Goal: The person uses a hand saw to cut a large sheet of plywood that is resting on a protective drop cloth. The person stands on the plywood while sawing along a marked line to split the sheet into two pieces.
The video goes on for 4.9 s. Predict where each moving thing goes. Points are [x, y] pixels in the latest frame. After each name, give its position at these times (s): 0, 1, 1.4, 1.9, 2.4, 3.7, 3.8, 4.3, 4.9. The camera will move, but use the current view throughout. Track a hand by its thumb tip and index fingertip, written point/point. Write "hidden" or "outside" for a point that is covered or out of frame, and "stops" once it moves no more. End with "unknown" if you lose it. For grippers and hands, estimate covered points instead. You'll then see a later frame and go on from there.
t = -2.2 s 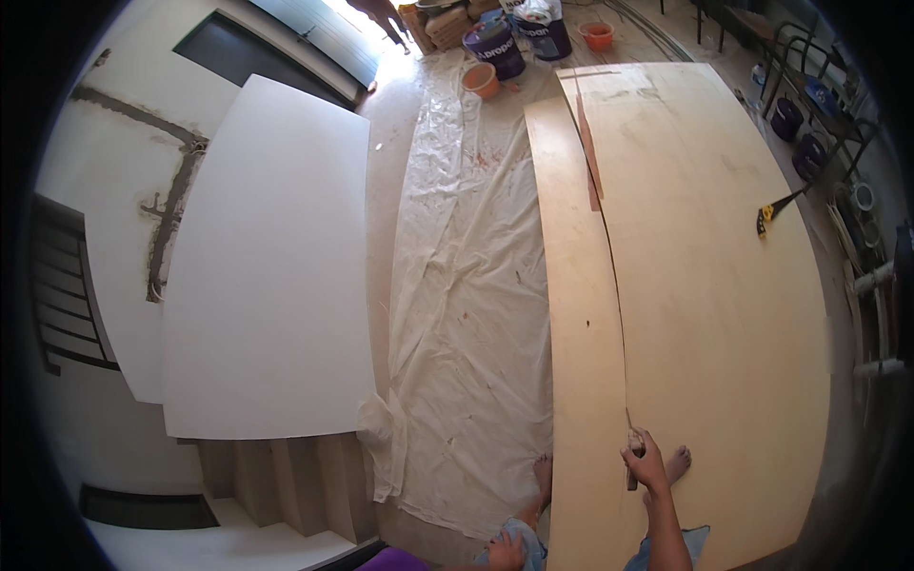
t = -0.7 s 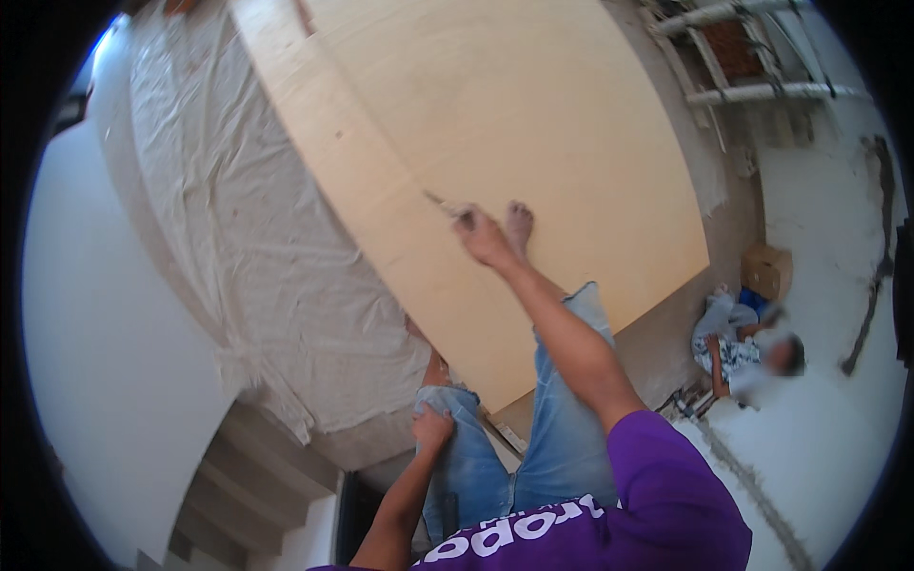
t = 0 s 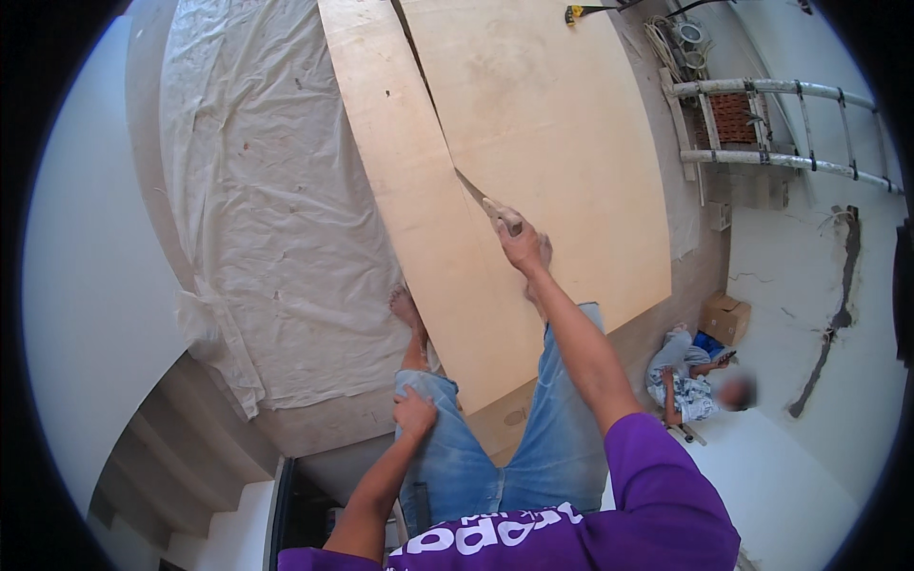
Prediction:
hand saw with wooden handle: [490, 207] [484, 222] [486, 248] [489, 218] [493, 214] [489, 227] [486, 230] stops
right hand: [498, 222]/[504, 208] [487, 245]/[495, 227] [485, 272]/[496, 246] [499, 251]/[507, 228] [500, 242]/[508, 221] [493, 266]/[500, 238] stops

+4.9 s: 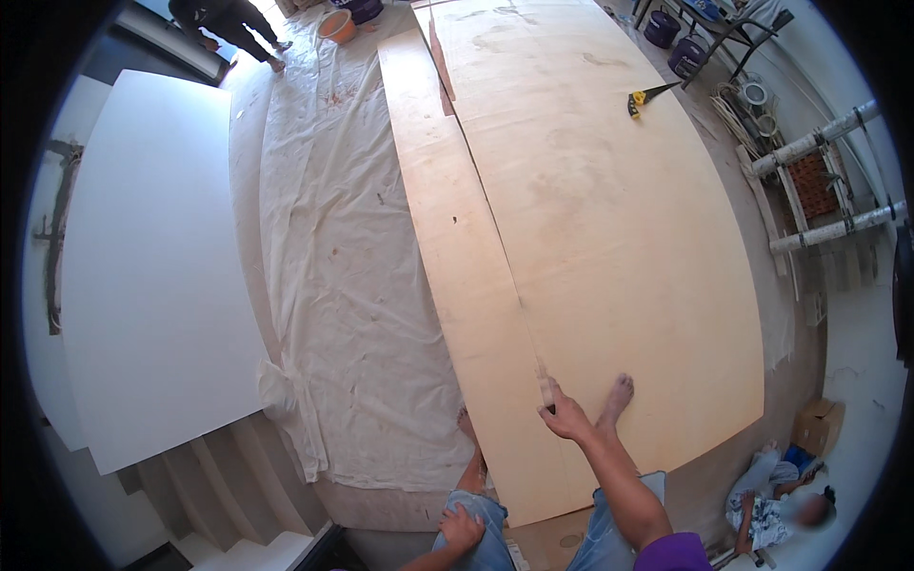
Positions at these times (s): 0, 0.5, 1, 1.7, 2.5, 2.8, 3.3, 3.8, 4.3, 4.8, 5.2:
hand saw with wooden handle: [541, 370] [544, 376] [538, 374] [540, 353] [546, 349] [542, 315] [533, 314] [536, 325] [542, 344] [544, 358] [534, 334]
left hand: [480, 518]/[455, 504] [478, 518]/[454, 503] [473, 515]/[449, 498] [454, 387]/[438, 385] [466, 337]/[456, 340] stops
right hand: [541, 409]/[555, 376] [538, 410]/[554, 377] [536, 407]/[550, 374] [549, 383]/[561, 362] [550, 380]/[555, 357] [548, 354]/[552, 335] [540, 349]/[543, 329] [543, 364]/[547, 345] [550, 384]/[554, 364] [553, 399]/[557, 377] [545, 372]/[549, 352]

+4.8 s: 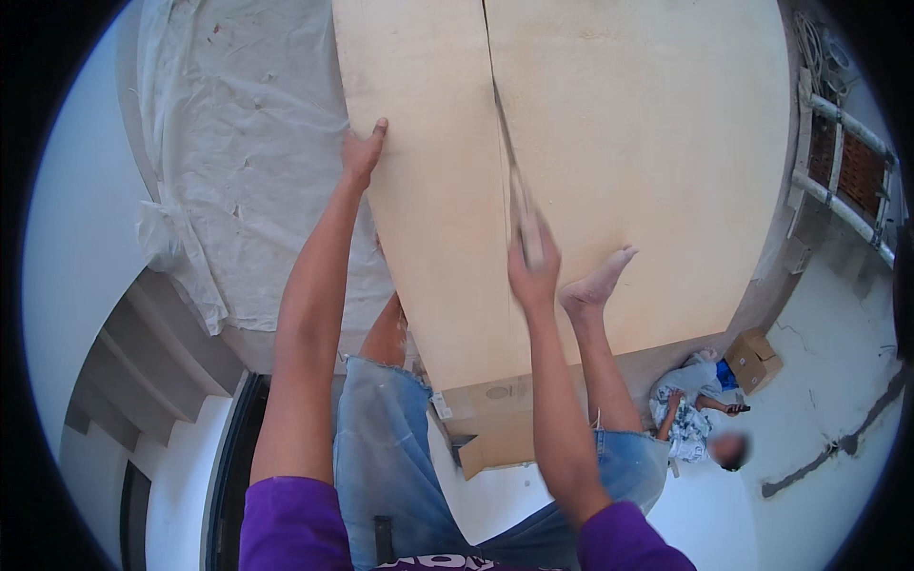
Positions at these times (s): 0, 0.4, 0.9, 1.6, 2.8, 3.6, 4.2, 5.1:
hand saw with wooden handle: [516, 174] [504, 130] [512, 165] [518, 172] [530, 256] [517, 183] [526, 260] [522, 260]
right hand: [519, 245]/[532, 211] [512, 195]/[523, 164] [515, 230]/[527, 197] [519, 233]/[531, 199] [532, 302]/[543, 270] [517, 245]/[527, 218] [526, 320]/[539, 284] [525, 312]/[536, 278]

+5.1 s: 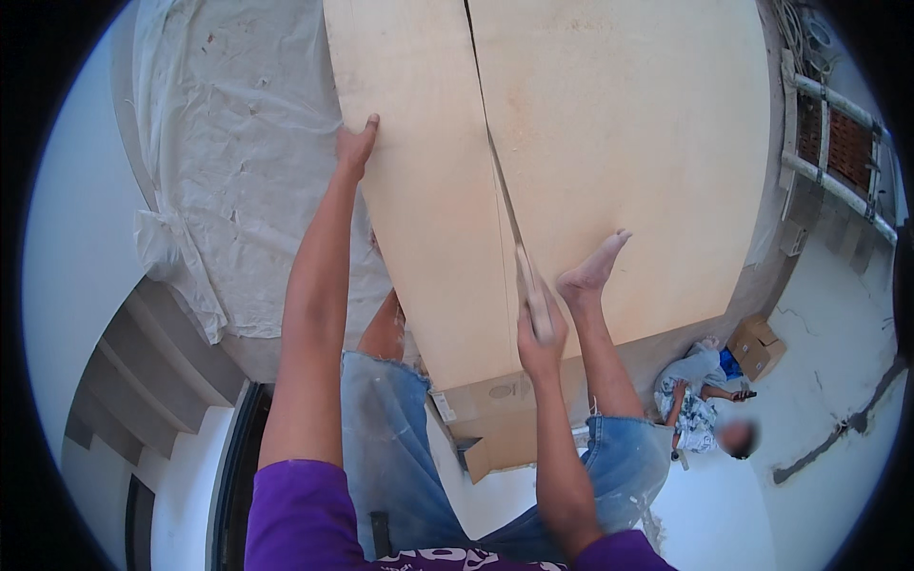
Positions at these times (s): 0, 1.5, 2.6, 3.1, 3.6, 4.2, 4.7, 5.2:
hand saw with wooden handle: [518, 243] [502, 174] [520, 235] [521, 197] [525, 188] [524, 197] [514, 222] [521, 251]
left hand: [376, 116]/[359, 119] [404, 210]/[375, 199] [400, 155]/[371, 157] [402, 144]/[373, 151] [401, 143]/[373, 146] [400, 149]/[373, 150] [397, 154]/[368, 153] [392, 153]/[365, 156]
right hand: [524, 295]/[534, 260] [496, 212]/[515, 177] [524, 281]/[534, 247] [525, 255]/[531, 222] [526, 242]/[533, 210] [522, 256]/[529, 225] [525, 282]/[533, 249] [531, 304]/[539, 271]

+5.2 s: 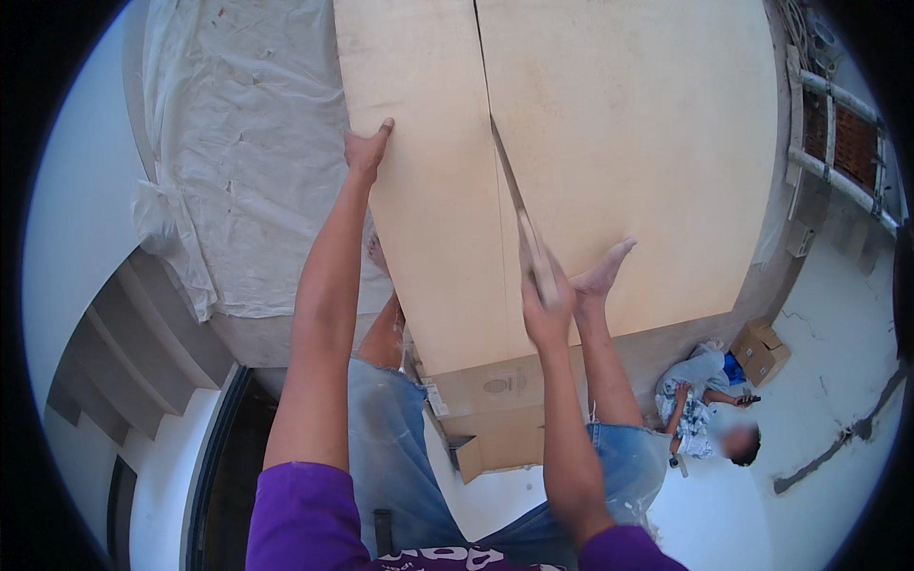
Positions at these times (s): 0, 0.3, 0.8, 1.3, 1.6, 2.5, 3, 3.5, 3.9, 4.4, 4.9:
hand saw with wooden handle: [523, 214] [517, 130] [526, 184] [516, 217] [519, 162] [524, 179] [524, 234] [538, 231] [533, 249] [530, 194] [509, 167]
left hand: [394, 122]/[368, 126] [399, 115]/[373, 119] [402, 116]/[379, 119] [392, 120]/[366, 125] [394, 117]/[366, 122] [401, 138]/[382, 148] [392, 145]/[372, 153] [398, 145]/[375, 152] [390, 149]/[373, 156] [398, 138]/[379, 145] [395, 140]/[377, 146]
right hand: [531, 273]/[541, 237] [519, 198]/[527, 169] [524, 255]/[534, 221] [527, 280]/[536, 242] [519, 215]/[527, 183] [536, 241]/[540, 210] [541, 294]/[547, 256] [540, 284]/[547, 245] [535, 306]/[544, 270] [534, 256]/[542, 219] [522, 237]/[532, 204]

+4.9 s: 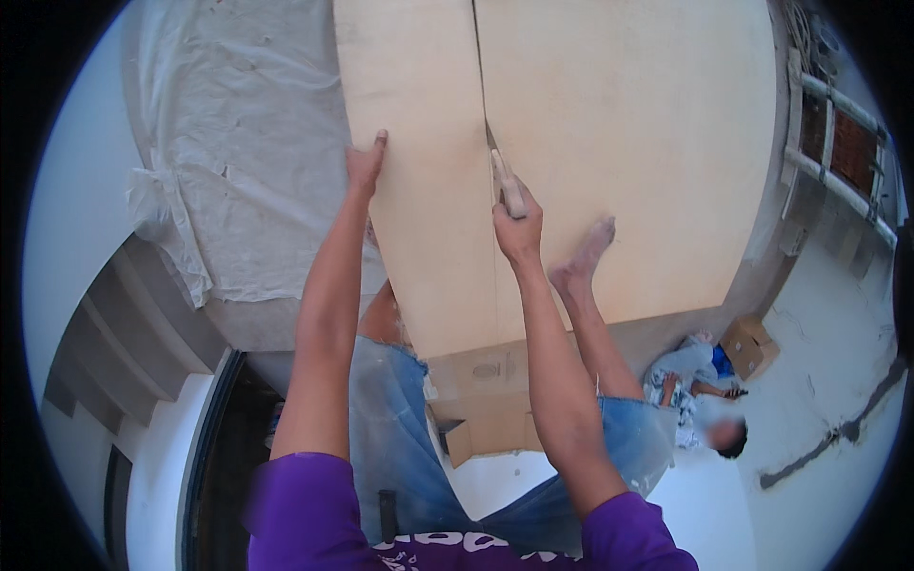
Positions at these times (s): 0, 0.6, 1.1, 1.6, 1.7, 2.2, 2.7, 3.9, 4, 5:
hand saw with wooden handle: [500, 164] [519, 259] [513, 259] [519, 240] [512, 182] [511, 215] [513, 267] [504, 210] [500, 230] [523, 280]
right hand: [511, 230]/[521, 199] [519, 309]/[528, 271] [518, 309]/[528, 275] [524, 289]/[534, 254] [511, 233]/[518, 202] [516, 275]/[523, 242] [515, 317]/[525, 282] [508, 253]/[514, 227] [512, 278]/[518, 249] [527, 324]/[536, 292]

